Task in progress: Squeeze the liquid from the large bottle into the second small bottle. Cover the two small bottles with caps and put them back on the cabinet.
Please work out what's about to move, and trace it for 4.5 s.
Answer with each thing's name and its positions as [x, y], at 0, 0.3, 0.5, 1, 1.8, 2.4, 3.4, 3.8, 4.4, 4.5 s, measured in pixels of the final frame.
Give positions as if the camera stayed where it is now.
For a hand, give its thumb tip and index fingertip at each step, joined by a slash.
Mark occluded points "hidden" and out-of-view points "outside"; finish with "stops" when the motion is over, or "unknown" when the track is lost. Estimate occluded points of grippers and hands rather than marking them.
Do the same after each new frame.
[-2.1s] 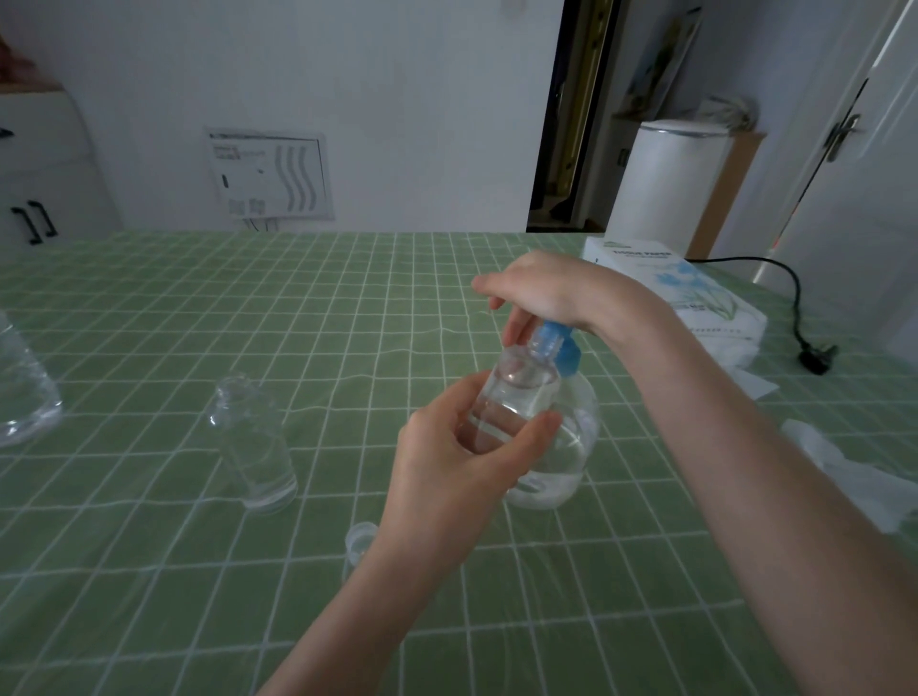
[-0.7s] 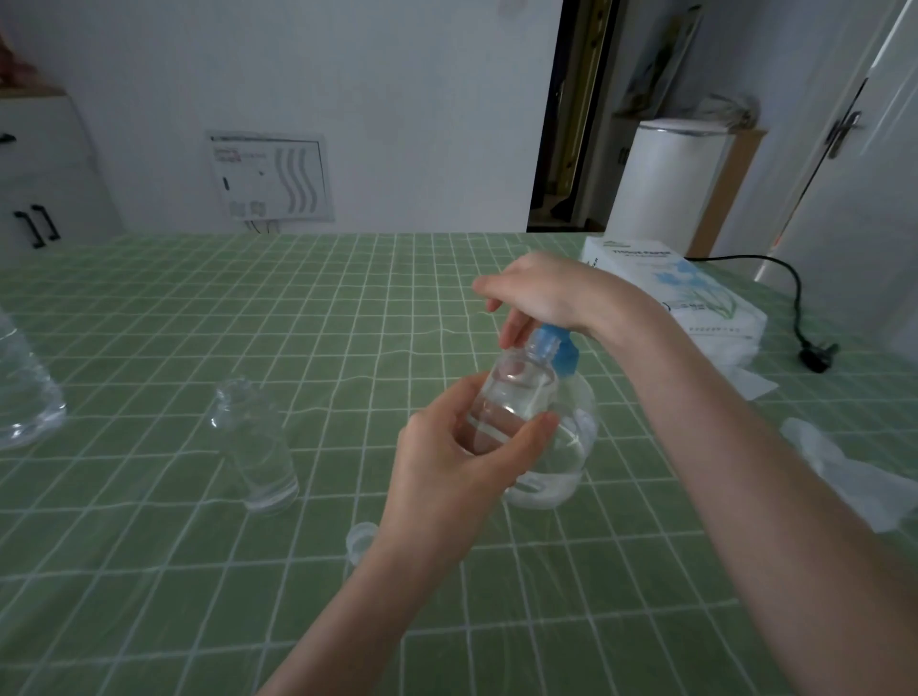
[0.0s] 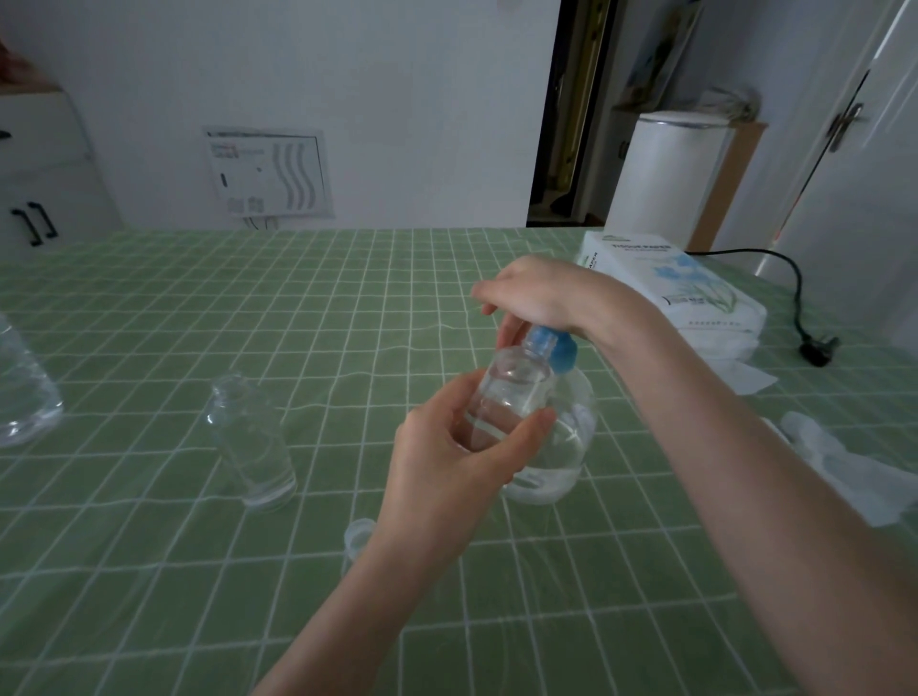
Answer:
small clear plastic bottle: [501, 408] [498, 407] [498, 409] [495, 399] [498, 397] [390, 519] [231, 640] [259, 632] [277, 622] [273, 630]
translucent white bottle cap: [359, 538] [359, 538] [359, 538] [359, 538] [359, 538] hidden [345, 516] [343, 513] [312, 508] [314, 508]
left hand: [557, 416]/[550, 394] [556, 413]/[548, 393] [554, 414]/[547, 400] [557, 407]/[543, 374] [553, 409]/[530, 364] [443, 563]/[433, 481] [273, 691]/[259, 557] [299, 661]/[289, 559] [306, 637]/[330, 557] [300, 643]/[332, 561]
right hand: [472, 290]/[483, 314] [472, 283]/[478, 311] [474, 294]/[478, 321] [471, 274]/[468, 302] [471, 263]/[460, 288] [442, 284]/[420, 293] [317, 550]/[312, 487] [330, 540]/[307, 484] [322, 513]/[256, 470] [322, 516]/[256, 478]

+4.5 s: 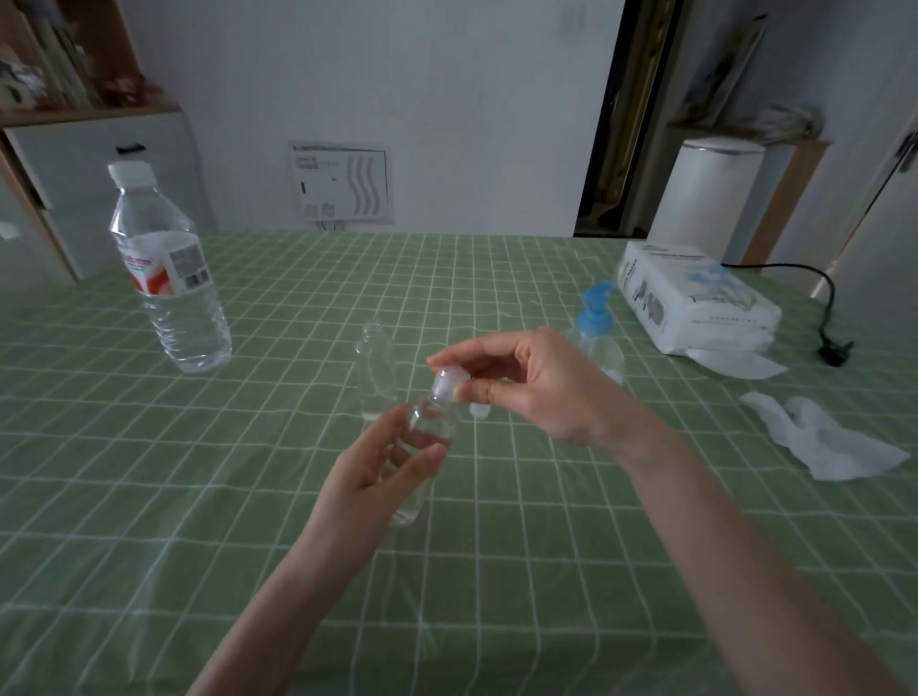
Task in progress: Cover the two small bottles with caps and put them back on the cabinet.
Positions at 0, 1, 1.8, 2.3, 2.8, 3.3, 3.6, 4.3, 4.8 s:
small clear plastic bottle: [422, 452] [417, 449] [433, 455] [433, 454] [436, 435] [440, 426] [445, 418] [433, 419] [433, 419]
translucent white bottle cap: [450, 383] [442, 382] [456, 388] [455, 389] [458, 375] [434, 373] [442, 367] stops
translucent white bottle cap: [479, 410] [479, 410] [479, 410] [479, 410] [479, 410] [479, 410] [479, 410] [493, 430] [491, 443]
left hand: [441, 455]/[451, 425] [442, 457]/[449, 420] [455, 467]/[464, 436] [453, 464]/[459, 428] [462, 443]/[462, 408] [455, 431]/[442, 398] [457, 422]/[445, 393] [395, 386]/[336, 357] [391, 385]/[365, 374]
right hand: [450, 394]/[424, 360] [436, 393]/[423, 368] [428, 401]/[450, 394] [429, 409]/[429, 390] [432, 389]/[426, 379] [470, 416]/[472, 369] [466, 413]/[486, 374] [475, 431]/[485, 414] [469, 441]/[475, 426]

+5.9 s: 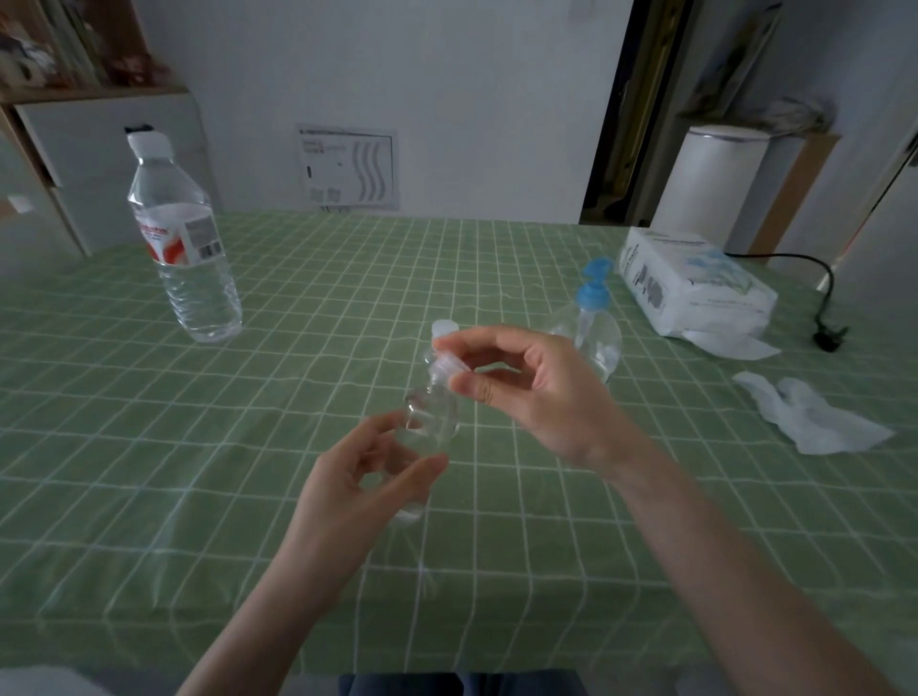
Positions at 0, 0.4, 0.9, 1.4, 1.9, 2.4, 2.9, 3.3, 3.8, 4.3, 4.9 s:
small clear plastic bottle: [436, 364] [436, 364] [436, 364] [436, 364] [436, 364] [436, 364] [436, 364] [436, 364] [436, 364] [426, 338] [512, 261]
small clear plastic bottle: [422, 442] [429, 437] [436, 437] [437, 436] [439, 439] [425, 438] [425, 437] [413, 441] [364, 403] [391, 305] [359, 195]
translucent white bottle cap: [445, 332] [445, 332] [445, 332] [445, 332] [445, 332] [445, 332] [445, 332] [445, 332] [445, 332] [434, 320] [538, 254]
translucent white bottle cap: [450, 370] [458, 371] [462, 381] [466, 371] [471, 373] [454, 379] [456, 379] [450, 381] [371, 334] [389, 287] [337, 211]
left hand: [441, 469]/[434, 425] [442, 463]/[434, 411] [453, 465]/[436, 406] [454, 466]/[438, 412] [459, 469]/[445, 415] [445, 471]/[431, 415] [450, 475]/[437, 414] [448, 466]/[424, 418] [389, 416]/[386, 393] [397, 350]/[407, 338] [365, 285]/[375, 275]
right hand: [445, 384]/[430, 346] [460, 381]/[427, 345] [420, 362]/[487, 372] [428, 384]/[457, 374] [442, 388]/[449, 375] [444, 398]/[428, 343] [443, 393]/[440, 372] [439, 398]/[426, 359] [458, 356]/[454, 340] [411, 362]/[412, 348] [502, 287]/[496, 315]

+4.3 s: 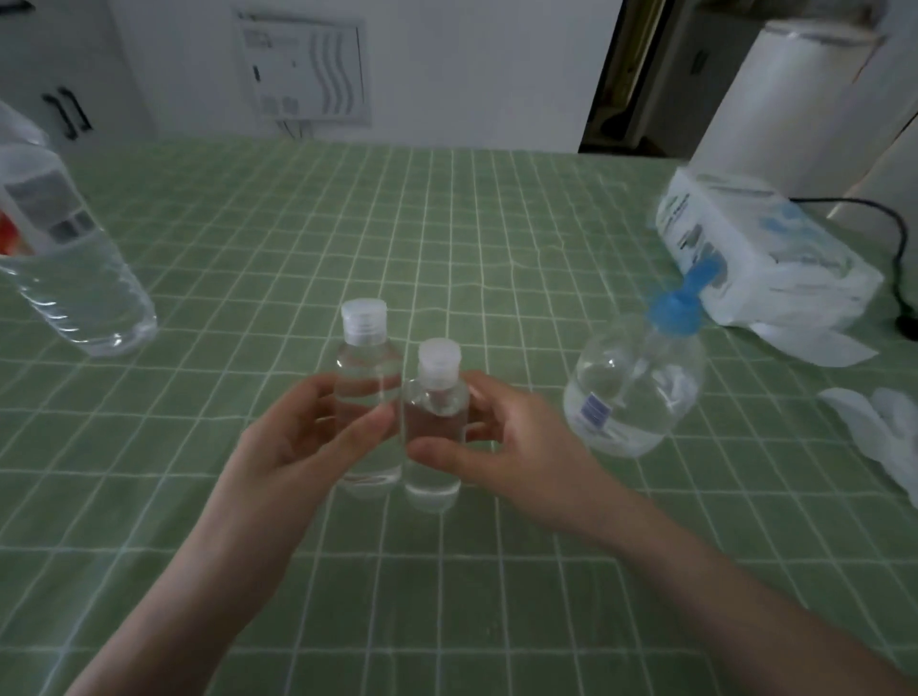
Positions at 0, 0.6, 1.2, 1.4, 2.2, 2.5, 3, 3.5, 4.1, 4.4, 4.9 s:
small clear plastic bottle: [435, 438] [648, 336] [722, 647] [624, 688] hidden hidden hidden hidden hidden outside outside
small clear plastic bottle: [369, 413] [286, 415] outside hidden hidden hidden hidden hidden hidden outside outside
translucent white bottle cap: [439, 360] [644, 292] [641, 490] [547, 492] hidden hidden hidden hidden outside outside outside
translucent white bottle cap: [364, 320] [245, 276] [144, 657] outside hidden hidden hidden hidden hidden outside outside
left hand: [383, 425]/[396, 385] [310, 402]/[332, 350] outside unknown
right hand: [405, 442]/[405, 399] [600, 392]/[566, 410] [624, 656]/[592, 590] [531, 685]/[509, 621] unknown

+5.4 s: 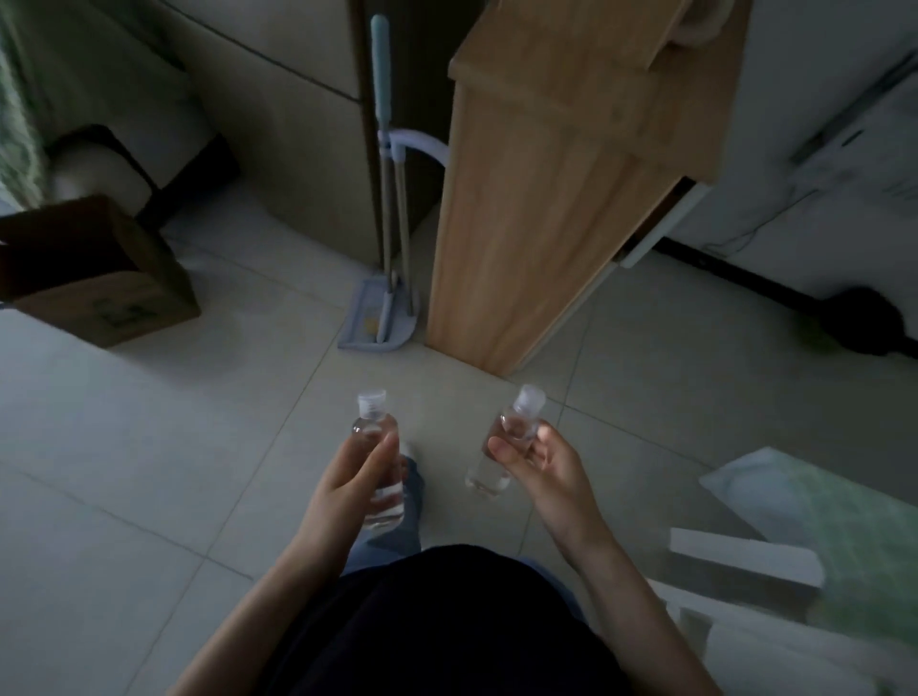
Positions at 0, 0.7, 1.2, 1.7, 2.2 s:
small clear plastic bottle: [502, 451] [558, 235] [661, 50] [655, 32] [643, 58]
small clear plastic bottle: [377, 471] [459, 225] outside [585, 15] [582, 23]
translucent white bottle cap: [529, 400] [592, 197] outside outside [665, 23]
translucent white bottle cap: [372, 403] [465, 173] outside outside outside
left hand: [391, 436]/[405, 439] [477, 196]/[480, 220] outside [611, 11]/[599, 11] [611, 19]/[591, 20]
right hand: [489, 440]/[494, 430] [549, 222]/[555, 216] [660, 26]/[649, 31] [634, 24]/[652, 4] [619, 52]/[641, 42]

